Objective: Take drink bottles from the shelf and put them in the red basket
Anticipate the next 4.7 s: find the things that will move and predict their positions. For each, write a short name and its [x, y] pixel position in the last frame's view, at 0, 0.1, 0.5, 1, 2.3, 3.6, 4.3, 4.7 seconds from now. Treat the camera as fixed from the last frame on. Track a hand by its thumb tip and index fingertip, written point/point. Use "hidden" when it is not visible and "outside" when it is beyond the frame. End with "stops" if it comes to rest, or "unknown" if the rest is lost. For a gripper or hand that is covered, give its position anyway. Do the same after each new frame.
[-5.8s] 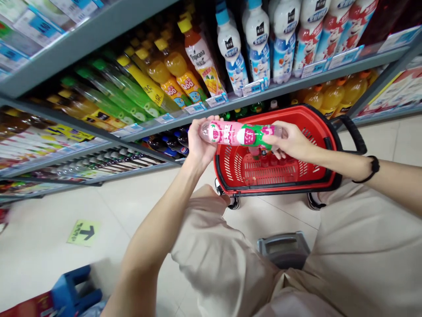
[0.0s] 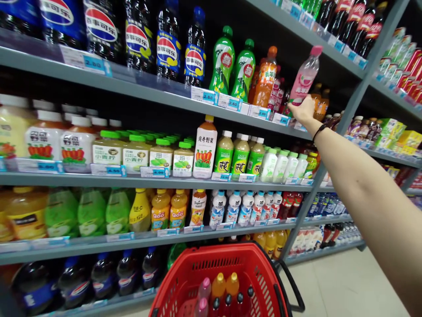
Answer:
pink and green soda bottle: [303, 81] [325, 66] [308, 154] [224, 269] [220, 282] [221, 283] [212, 266] [212, 267]
right hand: [288, 104]/[302, 100] [302, 91]/[322, 93] [287, 189]/[292, 174] [226, 296]/[229, 274] outside/[223, 299] outside/[223, 303] [231, 299]/[232, 277] [236, 286]/[232, 292]

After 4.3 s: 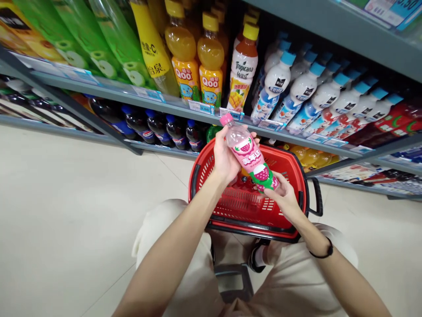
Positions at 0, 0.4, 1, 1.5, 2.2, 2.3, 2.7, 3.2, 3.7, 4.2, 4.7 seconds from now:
pink and green soda bottle: [249, 156] [250, 157] [253, 158] [247, 161] [251, 161] [252, 161] [255, 164] [242, 162] stops
left hand: [227, 123]/[246, 127] [230, 123]/[245, 126] [234, 126]/[244, 128] [233, 128]/[234, 133] [233, 125]/[240, 129] [234, 126]/[241, 130] [238, 128]/[241, 132] [226, 126]/[225, 132] [230, 127]/[229, 133] [230, 125]/[233, 131] [224, 122]/[232, 127]
right hand: [264, 190]/[267, 173] [275, 184]/[265, 185] [284, 172]/[262, 192] [260, 192]/[271, 174] [280, 180]/[263, 193] [281, 178]/[260, 193] [283, 176]/[264, 201] [259, 202]/[268, 175] [263, 196]/[271, 174] [265, 198]/[269, 182] [278, 188]/[265, 197]

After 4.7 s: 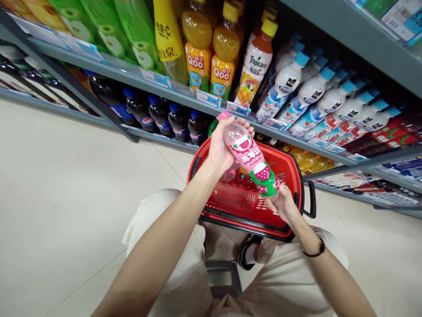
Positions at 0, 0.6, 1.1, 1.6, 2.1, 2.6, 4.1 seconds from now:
pink and green soda bottle: [249, 156] [252, 155] [255, 154] [249, 158] [252, 158] [255, 155] [240, 158]
left hand: [234, 115]/[241, 120] [224, 110]/[247, 110] [225, 108]/[250, 112] [222, 105]/[245, 114] [223, 109]/[244, 118] [229, 112]/[243, 117] [249, 153]/[247, 148]
right hand: [279, 185]/[265, 194] [283, 177]/[258, 191] [287, 175]/[260, 190] [271, 192]/[271, 180] [270, 195]/[286, 176] [269, 192]/[286, 173] [261, 204]/[261, 203]

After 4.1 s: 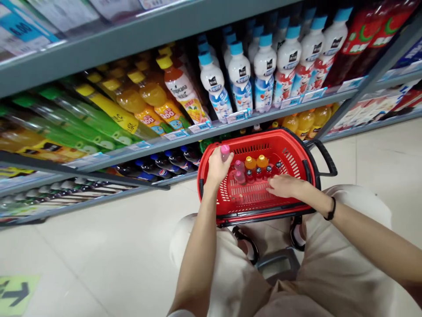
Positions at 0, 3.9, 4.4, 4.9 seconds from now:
pink and green soda bottle: [224, 162] [217, 171] stops
left hand: [231, 152]/[229, 149] [247, 186]/[244, 180] [250, 182]/[251, 178] unknown

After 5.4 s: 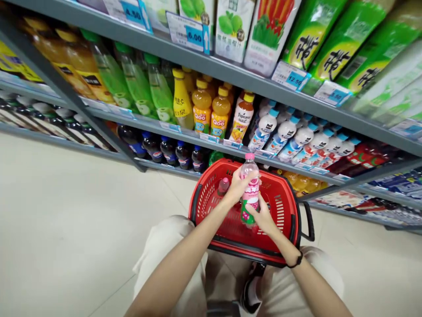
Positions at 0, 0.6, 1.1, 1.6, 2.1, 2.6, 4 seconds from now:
pink and green soda bottle: [249, 190] [236, 186] [237, 182] [237, 183] [238, 184] [240, 186] [242, 180]
left hand: [258, 172]/[254, 170] [228, 156]/[245, 155] [221, 150]/[240, 154] [222, 150]/[241, 158] [227, 152]/[240, 160] [230, 153]/[242, 160] [231, 153]/[236, 152]
right hand: [244, 205]/[246, 195] [249, 208]/[237, 214] [244, 208]/[250, 194] [243, 210]/[249, 196] [249, 205]/[249, 198] [256, 200]/[245, 205] [257, 207]/[253, 203]

